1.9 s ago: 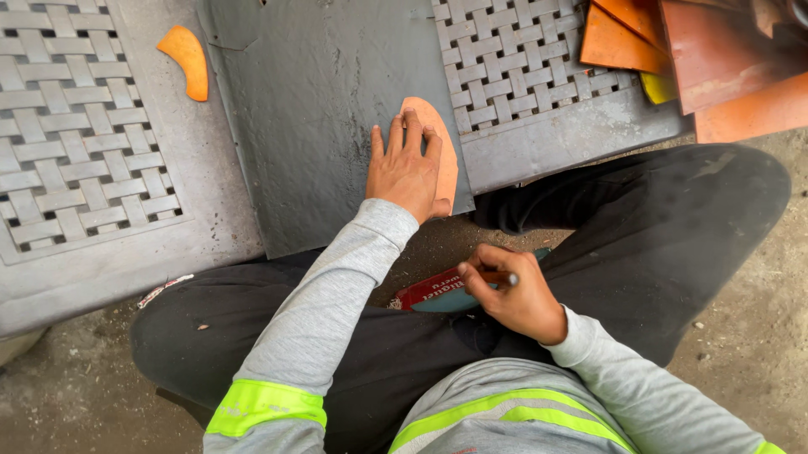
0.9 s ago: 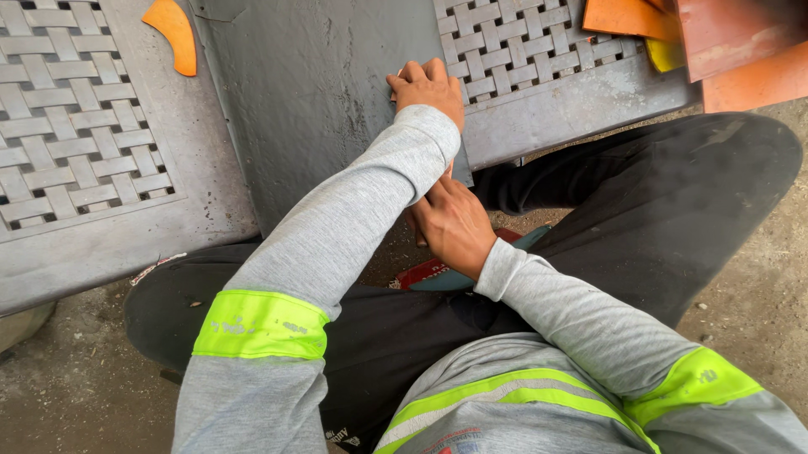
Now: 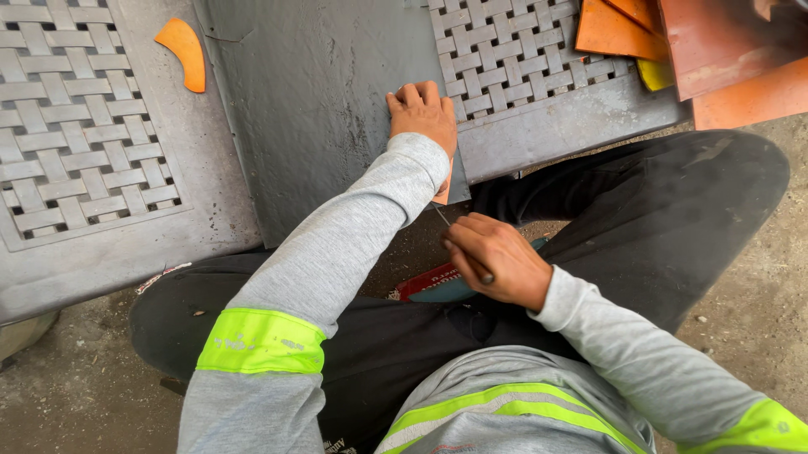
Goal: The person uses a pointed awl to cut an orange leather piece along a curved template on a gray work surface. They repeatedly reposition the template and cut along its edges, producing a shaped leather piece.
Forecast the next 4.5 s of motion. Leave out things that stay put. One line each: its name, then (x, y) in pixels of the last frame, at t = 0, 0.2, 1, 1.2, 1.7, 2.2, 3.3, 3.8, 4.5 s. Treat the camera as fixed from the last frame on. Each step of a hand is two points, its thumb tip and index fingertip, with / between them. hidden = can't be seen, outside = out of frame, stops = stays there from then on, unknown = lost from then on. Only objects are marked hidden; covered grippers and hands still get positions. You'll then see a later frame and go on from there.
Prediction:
curved orange template with a notch: (444, 187) (445, 183) (434, 130) (433, 128) (434, 126) (432, 142) (413, 97) stops
wooden-handled awl: (465, 252) (533, 238) (468, 83) (466, 83) (448, 64) (410, 78) (383, 9) (380, 14) (384, 6)
left hand: (429, 183)/(427, 104) (431, 187)/(427, 104) (434, 189)/(396, 87) (434, 190)/(397, 88) (434, 188)/(393, 83) (433, 191)/(386, 90) (437, 140)/(421, 124) (438, 144)/(426, 134) (439, 140)/(423, 123)
right hand: (452, 248)/(457, 245) (506, 225)/(503, 222) (449, 91)/(450, 93) (446, 95)/(448, 95) (434, 85)/(441, 84) (396, 96)/(393, 86) (368, 24)/(381, 35) (365, 28)/(378, 40) (370, 24)/(382, 28)

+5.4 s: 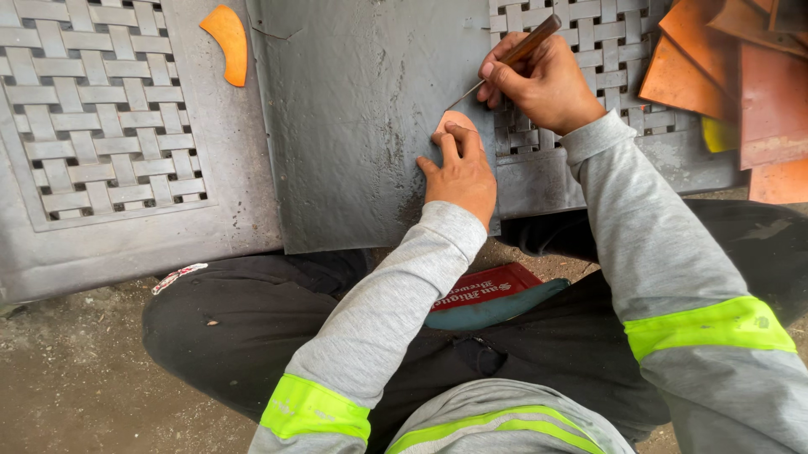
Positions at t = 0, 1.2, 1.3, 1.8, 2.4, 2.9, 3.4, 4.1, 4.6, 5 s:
curved orange template with a notch: (460, 129) (445, 154) (383, 143) (290, 145) (351, 189) (346, 188) (325, 131) (467, 114) (517, 121) (513, 107)
wooden-handled awl: (505, 61) (613, 256) (617, 264) (550, 225) (601, 242) (589, 227) (589, 220) (613, 210) (561, 162) (543, 162)
dark gray leather sheet: (376, 111) (376, 111) (376, 111) (389, 113) (444, 162) (444, 166) (448, 171) (457, 177) (461, 169) (457, 152)
left hand: (467, 203)/(462, 142) (446, 223)/(437, 183) (389, 213)/(374, 174) (319, 188)/(276, 149) (374, 230)/(336, 201) (366, 241)/(329, 204) (326, 168)/(308, 174) (416, 161)/(426, 142) (434, 80)/(473, 33) (411, 111)/(445, 85)
right hand: (486, 66)/(485, 69) (594, 229)/(587, 219) (603, 232)/(597, 220) (538, 215)/(526, 193) (581, 230)/(581, 217) (572, 216)/(573, 196) (574, 210)/(577, 193) (601, 192)/(601, 176) (540, 180)/(538, 142) (532, 185)/(515, 150)

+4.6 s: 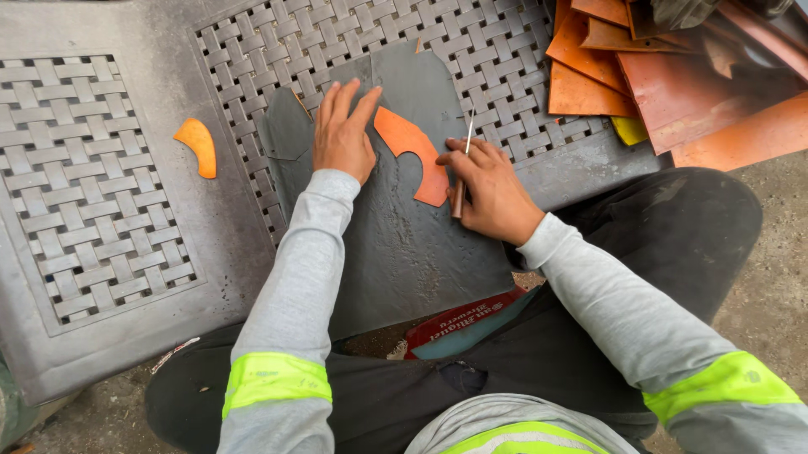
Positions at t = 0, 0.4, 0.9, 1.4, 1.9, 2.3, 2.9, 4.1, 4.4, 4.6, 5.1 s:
curved orange template with a notch: (419, 148) (417, 138) (415, 134) (412, 133) stops
wooden-handled awl: (463, 170) (454, 174) (452, 170) (449, 170) (448, 168) (447, 168) stops
dark gray leather sheet: (394, 195) (387, 183) stops
left hand: (356, 132)/(375, 92) (345, 160)/(366, 134) (359, 153)/(382, 122) (358, 147)/(384, 120) (310, 135)/(329, 100) (348, 148)/(383, 117) (350, 152)/(384, 121) (352, 155)/(383, 122) (352, 154)/(383, 121) (352, 153)/(383, 120) (369, 151)/(383, 123)
right hand: (453, 188)/(440, 159) (452, 195)/(428, 170) (437, 195)/(427, 174) (427, 197)/(426, 176) (426, 195)/(424, 175) (425, 197)/(423, 175) (428, 192)/(421, 175) (421, 193)/(418, 175) stops

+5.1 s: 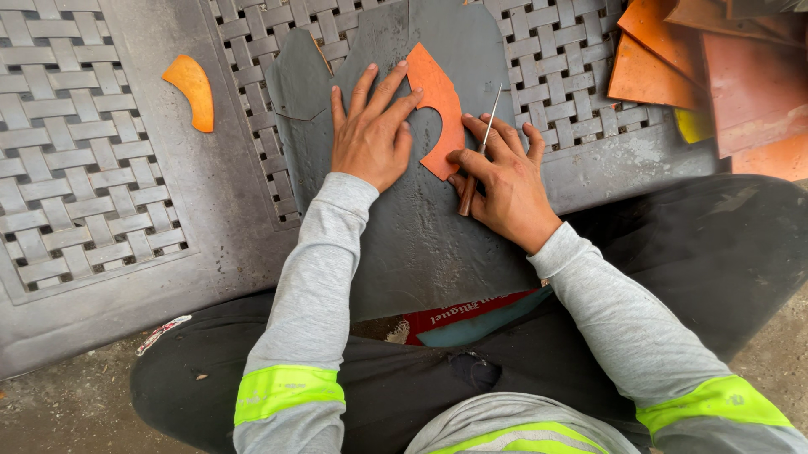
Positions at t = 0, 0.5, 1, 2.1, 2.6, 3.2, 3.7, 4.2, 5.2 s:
wooden-handled awl: (478, 156) (492, 155) (549, 149) (483, 159) (483, 158) (483, 158) (523, 78) (480, 53) (508, 127)
left hand: (399, 127)/(418, 97) (441, 165)/(424, 95) (436, 168)/(424, 97) (441, 164)/(429, 95) (439, 163)/(428, 98) (441, 168)/(431, 95) (435, 172)/(432, 89) (439, 178)/(428, 87) (443, 182)/(431, 93)
right hand: (451, 181)/(452, 164) (463, 175)/(463, 146) (520, 125)/(513, 113) (455, 182)/(467, 166) (455, 180)/(467, 166) (457, 181)/(469, 165) (510, 72)/(507, 56) (468, 39)/(464, 47) (492, 113)/(488, 123)

